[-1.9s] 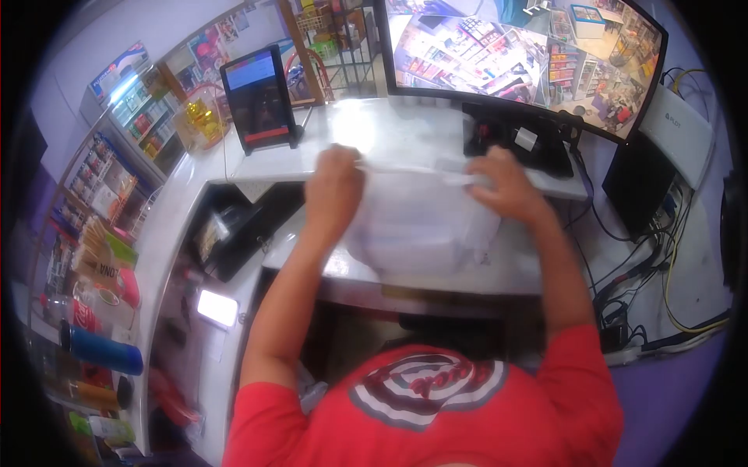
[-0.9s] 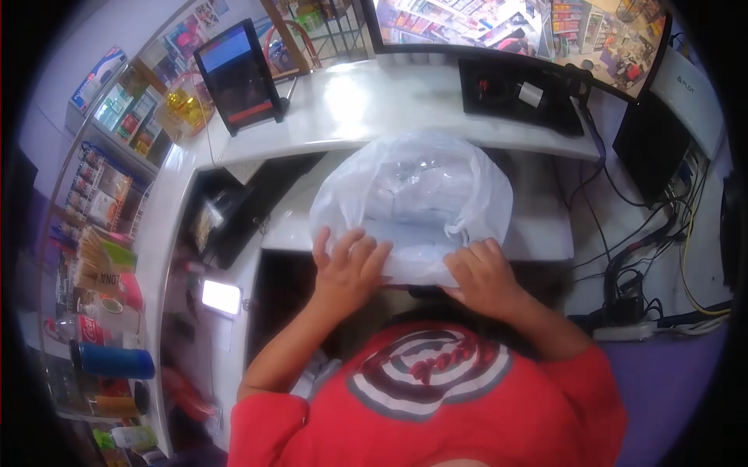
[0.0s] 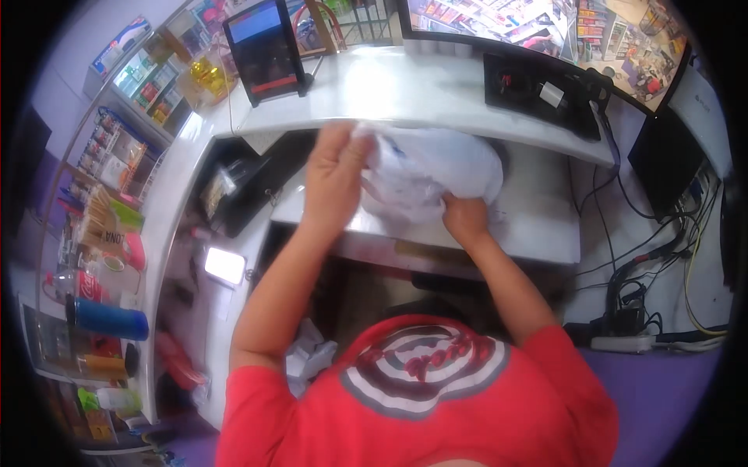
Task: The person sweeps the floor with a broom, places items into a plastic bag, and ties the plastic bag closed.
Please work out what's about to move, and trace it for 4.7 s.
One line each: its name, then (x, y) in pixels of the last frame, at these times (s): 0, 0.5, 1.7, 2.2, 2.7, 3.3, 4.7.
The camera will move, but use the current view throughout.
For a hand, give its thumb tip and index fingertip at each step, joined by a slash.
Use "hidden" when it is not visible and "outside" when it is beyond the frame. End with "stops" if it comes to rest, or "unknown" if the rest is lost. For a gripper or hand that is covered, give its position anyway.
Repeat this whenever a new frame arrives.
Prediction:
white plastic bag with blue print: (427, 173) (394, 185) (372, 247) stops
left hand: (360, 143)/(364, 146) (309, 173)/(301, 182) outside outside unknown
right hand: (445, 211)/(441, 201) (465, 230)/(470, 204) outside outside unknown

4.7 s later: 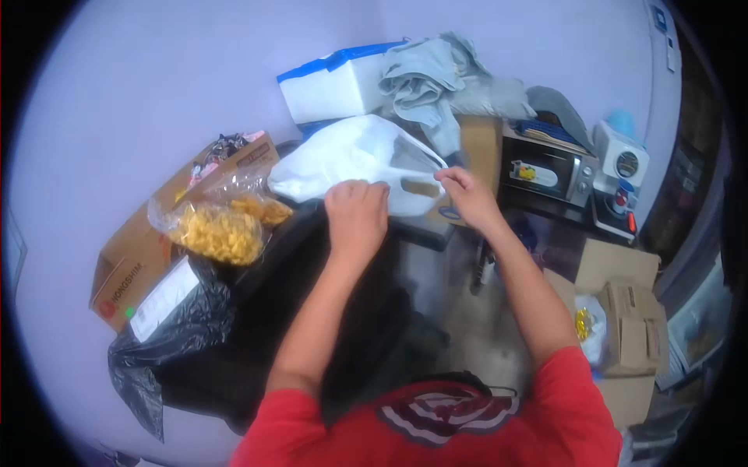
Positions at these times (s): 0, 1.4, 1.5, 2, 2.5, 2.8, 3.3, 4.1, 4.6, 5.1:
plain white plastic bag: (354, 161) (384, 132) (371, 138) (446, 137) (346, 155) (373, 150) (403, 179) (388, 201) (384, 203) (358, 235)
left hand: (389, 201)/(388, 189) (381, 86)/(377, 83) (425, 105)/(421, 95) (416, 125)/(391, 102) (234, 104)/(224, 105) (313, 80)/(289, 45) (395, 99)/(376, 112) (365, 131)/(360, 126) (365, 132)/(356, 135) (322, 160)/(319, 155)
right hand: (446, 179)/(441, 177) (382, 151)/(366, 127) (389, 146)/(377, 121) (456, 142)/(443, 127) (448, 179)/(429, 167) (454, 159)/(452, 145) (458, 179)/(452, 154) (447, 190)/(434, 172) (437, 195)/(425, 177) (488, 137)/(478, 133)

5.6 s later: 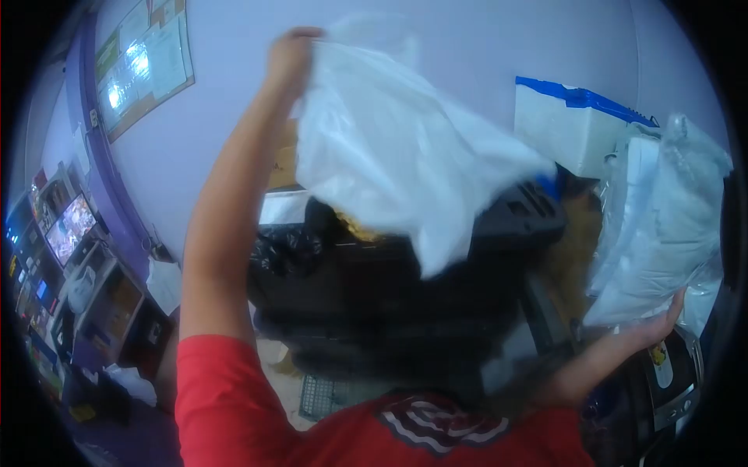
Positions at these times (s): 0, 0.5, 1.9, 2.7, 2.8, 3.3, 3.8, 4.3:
plain white plastic bag: (397, 152) (286, 94) hidden hidden hidden hidden hidden hidden
stack of clear-wrapped white packs: (660, 228) (476, 183) (130, 361) (104, 314) (102, 306) (105, 285) (100, 279) (88, 289)
left hand: (301, 41)/(315, 33) (234, 107)/(219, 111) (135, 367)/(142, 354) (107, 317)/(110, 308) (106, 311)/(110, 304) (107, 285)/(108, 283) (80, 279)/(78, 275) (72, 286)/(69, 279)
right hand: (678, 301)/(681, 282) (514, 227)/(499, 200) (146, 373)/(138, 370) (114, 310)/(104, 303) (112, 300)/(102, 292) (111, 267)/(112, 275) (107, 268)/(106, 273) (92, 278)/(91, 284)

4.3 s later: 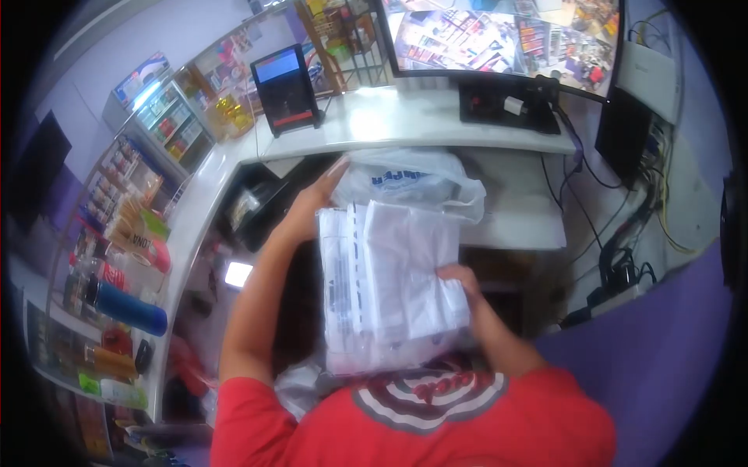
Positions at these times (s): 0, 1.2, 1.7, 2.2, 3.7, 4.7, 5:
white plastic bag with blue print: (409, 182) (383, 193) (384, 195) (386, 199) (500, 369) (386, 176) (389, 172)
left hand: (337, 208)/(350, 164) (316, 266)/(332, 238) (313, 278)/(316, 260) (339, 292)/(346, 284) (482, 340)/(500, 346) (438, 86)/(422, 89) (428, 88)/(418, 90)
right hand: (443, 271)/(426, 274) (402, 170)/(408, 166) (409, 156)/(409, 157) (469, 217)/(480, 207) (436, 383)/(474, 379) (399, 120)/(403, 115) (381, 126)/(384, 119)

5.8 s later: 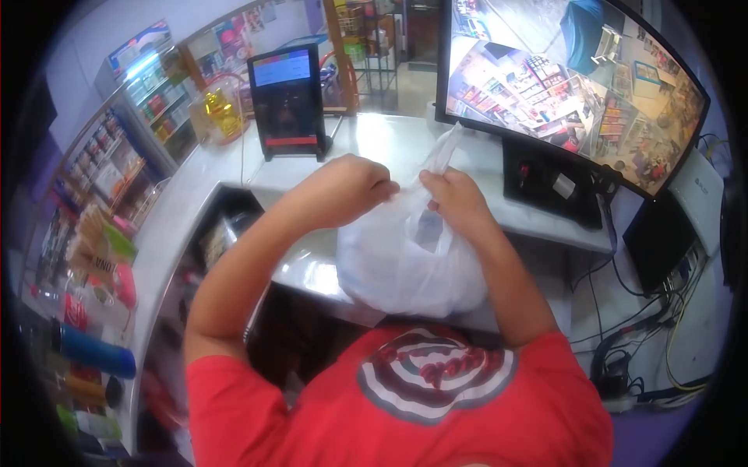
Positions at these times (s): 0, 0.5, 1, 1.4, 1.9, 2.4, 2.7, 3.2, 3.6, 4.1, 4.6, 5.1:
white plastic bag with blue print: (411, 255) (419, 267) (409, 268) (407, 264) (401, 256) (406, 268) (416, 279) (432, 297) (399, 306) (423, 279) (411, 275) (411, 274)
left hand: (398, 186)/(382, 191) (419, 195)/(416, 181) (418, 162)/(420, 133) (416, 163)/(411, 164) (371, 152)/(376, 134) (347, 175)/(350, 159) (350, 175)/(342, 155) (448, 274)/(448, 270) (436, 255)/(431, 252) (419, 215)/(420, 224) (393, 151)/(405, 152) (354, 210)/(362, 212)
right hand: (426, 171)/(422, 184) (439, 178)/(435, 176) (440, 171)/(439, 170) (458, 190)/(458, 199) (446, 185)/(453, 195) (476, 333)/(506, 327) (505, 357)/(519, 325) (506, 221)/(516, 193) (454, 242)/(439, 213) (429, 241)/(429, 233) (427, 251)/(427, 253) (433, 241)/(430, 246)

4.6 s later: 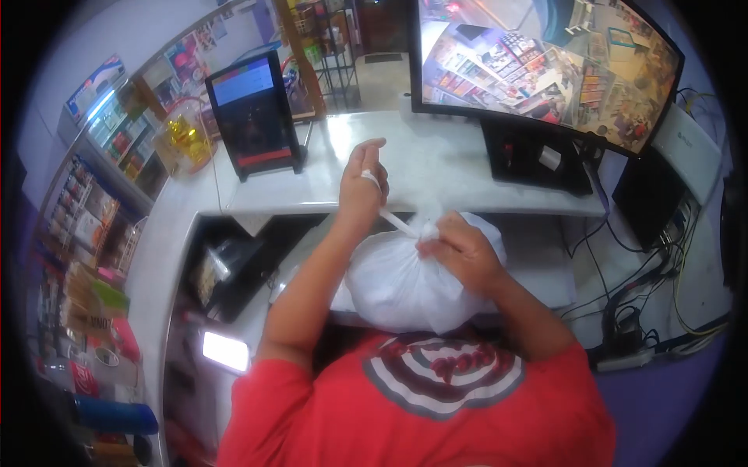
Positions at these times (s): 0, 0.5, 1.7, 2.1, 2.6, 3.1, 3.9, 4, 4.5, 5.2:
white plastic bag with blue print: (418, 278) (417, 277) (420, 278) (421, 279) (421, 278) (405, 288) (418, 287) (421, 286) (446, 290) (403, 335)
left hand: (375, 152)/(388, 150) (345, 220)/(353, 220) (415, 218)/(407, 219) (416, 224)/(412, 229) (417, 225)/(427, 197) (415, 221)/(418, 205) (408, 225)/(407, 216) (407, 225)/(406, 217) (425, 228)/(423, 222) (429, 383)/(418, 355)
right hand: (431, 252)/(432, 254) (435, 240)/(433, 245) (424, 198)/(421, 201) (426, 210)/(425, 206) (432, 223)/(435, 211) (437, 232)/(433, 216) (483, 223)/(479, 221) (489, 250)/(491, 250) (486, 307)/(488, 257) (442, 352)/(427, 325)

